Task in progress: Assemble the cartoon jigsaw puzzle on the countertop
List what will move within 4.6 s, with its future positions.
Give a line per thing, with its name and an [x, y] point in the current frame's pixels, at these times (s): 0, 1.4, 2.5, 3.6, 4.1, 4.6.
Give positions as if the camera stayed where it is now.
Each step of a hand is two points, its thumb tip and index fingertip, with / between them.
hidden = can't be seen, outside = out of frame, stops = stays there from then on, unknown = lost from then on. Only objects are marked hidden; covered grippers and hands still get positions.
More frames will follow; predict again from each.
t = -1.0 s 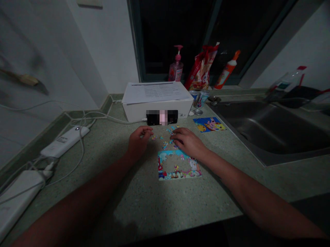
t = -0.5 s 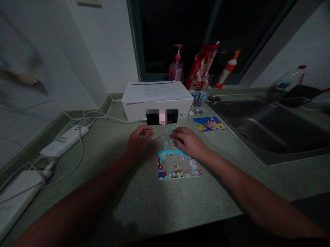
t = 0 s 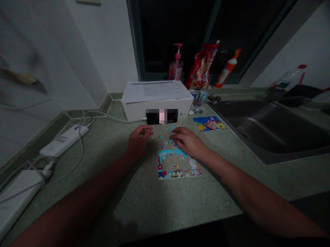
light blue puzzle piece: [171, 141] [171, 141] [169, 148] [166, 154] stops
right hand: [175, 139]/[170, 139] [172, 143]/[170, 139] [172, 148]/[171, 149] [169, 153]/[166, 153] [169, 156]/[167, 155] [169, 158]/[166, 155]

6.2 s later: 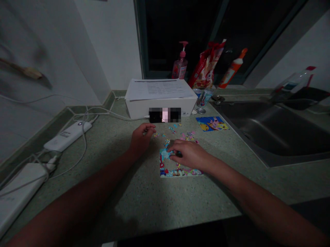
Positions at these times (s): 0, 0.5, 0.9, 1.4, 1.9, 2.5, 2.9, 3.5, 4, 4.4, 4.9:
yellow and white puzzle piece: [168, 141] [168, 141] [168, 141] [168, 141] [168, 141] [168, 141] [168, 142] [168, 141] [169, 141] [172, 140] [178, 158]
right hand: [172, 157]/[167, 153] [172, 155]/[169, 156] [172, 157]/[169, 159] [182, 139]/[180, 139] [181, 139]/[179, 141] [174, 140]/[172, 141] [169, 142]/[167, 140] [171, 139]/[168, 138] [171, 141]/[168, 139] [177, 139]/[175, 141] [182, 157]/[180, 160]

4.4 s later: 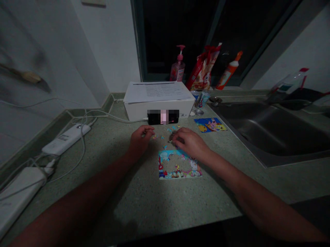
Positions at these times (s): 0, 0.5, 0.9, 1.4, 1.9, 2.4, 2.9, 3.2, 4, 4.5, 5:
yellow and white puzzle piece: [171, 141] [176, 160] [176, 162] stops
right hand: [176, 141]/[173, 142] [181, 159]/[178, 161] [180, 160]/[178, 163] [179, 160]/[178, 163] [178, 160]/[178, 162] [179, 159]/[178, 162] [177, 160]/[177, 162] [177, 161]/[177, 162] [177, 150]/[176, 152] [187, 134]/[185, 135] [190, 126]/[188, 128]

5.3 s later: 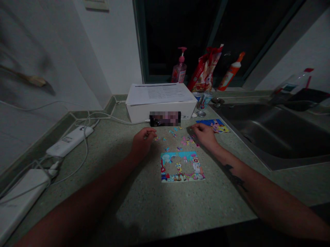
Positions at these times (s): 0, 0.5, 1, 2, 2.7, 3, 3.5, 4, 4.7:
yellow and pink puzzle piece: [156, 139] [157, 138] [157, 138] [157, 138] [157, 139] [157, 139] [158, 138] [161, 139] [167, 146]
left hand: [153, 133]/[155, 132] [155, 140]/[158, 136] [155, 141]/[158, 137] [154, 142]/[159, 136] [152, 143]/[157, 135] [157, 142]/[158, 135] [157, 141]/[159, 135] [157, 141]/[163, 136] [168, 145]/[168, 135]
right hand: [193, 127]/[191, 129] [193, 126]/[192, 129] [192, 128]/[190, 131] [191, 129]/[188, 131] [190, 130]/[188, 132] [190, 130]/[188, 132] [190, 130]/[188, 132] [177, 143]/[174, 143] [169, 147]/[169, 146]

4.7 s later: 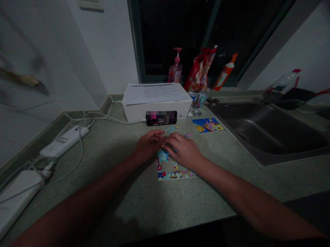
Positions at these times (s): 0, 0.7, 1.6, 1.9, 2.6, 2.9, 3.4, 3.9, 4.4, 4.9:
yellow and pink puzzle piece: [163, 144] [164, 144] [164, 146] [164, 147] [179, 155] [181, 155] [180, 161] [179, 162] stops
left hand: [164, 144]/[164, 134] [164, 144]/[164, 134] [164, 145]/[164, 134] [163, 143]/[163, 134] [155, 134]/[155, 131] [155, 135]/[155, 132] stops
right hand: [165, 146]/[165, 144] [166, 147]/[164, 143] [166, 148]/[164, 144] [168, 149]/[165, 146] [182, 156]/[179, 152] [186, 156]/[182, 153] [183, 163]/[180, 161] stops

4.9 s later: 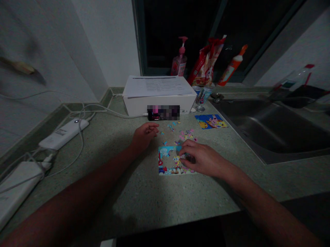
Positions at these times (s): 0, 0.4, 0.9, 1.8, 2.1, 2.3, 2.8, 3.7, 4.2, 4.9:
left hand: [157, 132]/[157, 127] [156, 131]/[158, 127] [156, 130]/[157, 127] [155, 128]/[155, 126] [155, 128]/[156, 127] [158, 131]/[159, 129] [161, 142]/[165, 141] [162, 143]/[165, 141] [161, 143]/[163, 142] [161, 137]/[162, 137]
right hand: [183, 159]/[180, 157] [189, 145]/[185, 143] [195, 131]/[193, 131] [190, 125]/[188, 126] [189, 126]/[187, 126] [188, 126]/[185, 126] [188, 126]/[185, 126] [186, 126]/[184, 126] [180, 133]/[177, 133] [171, 141]/[168, 136]

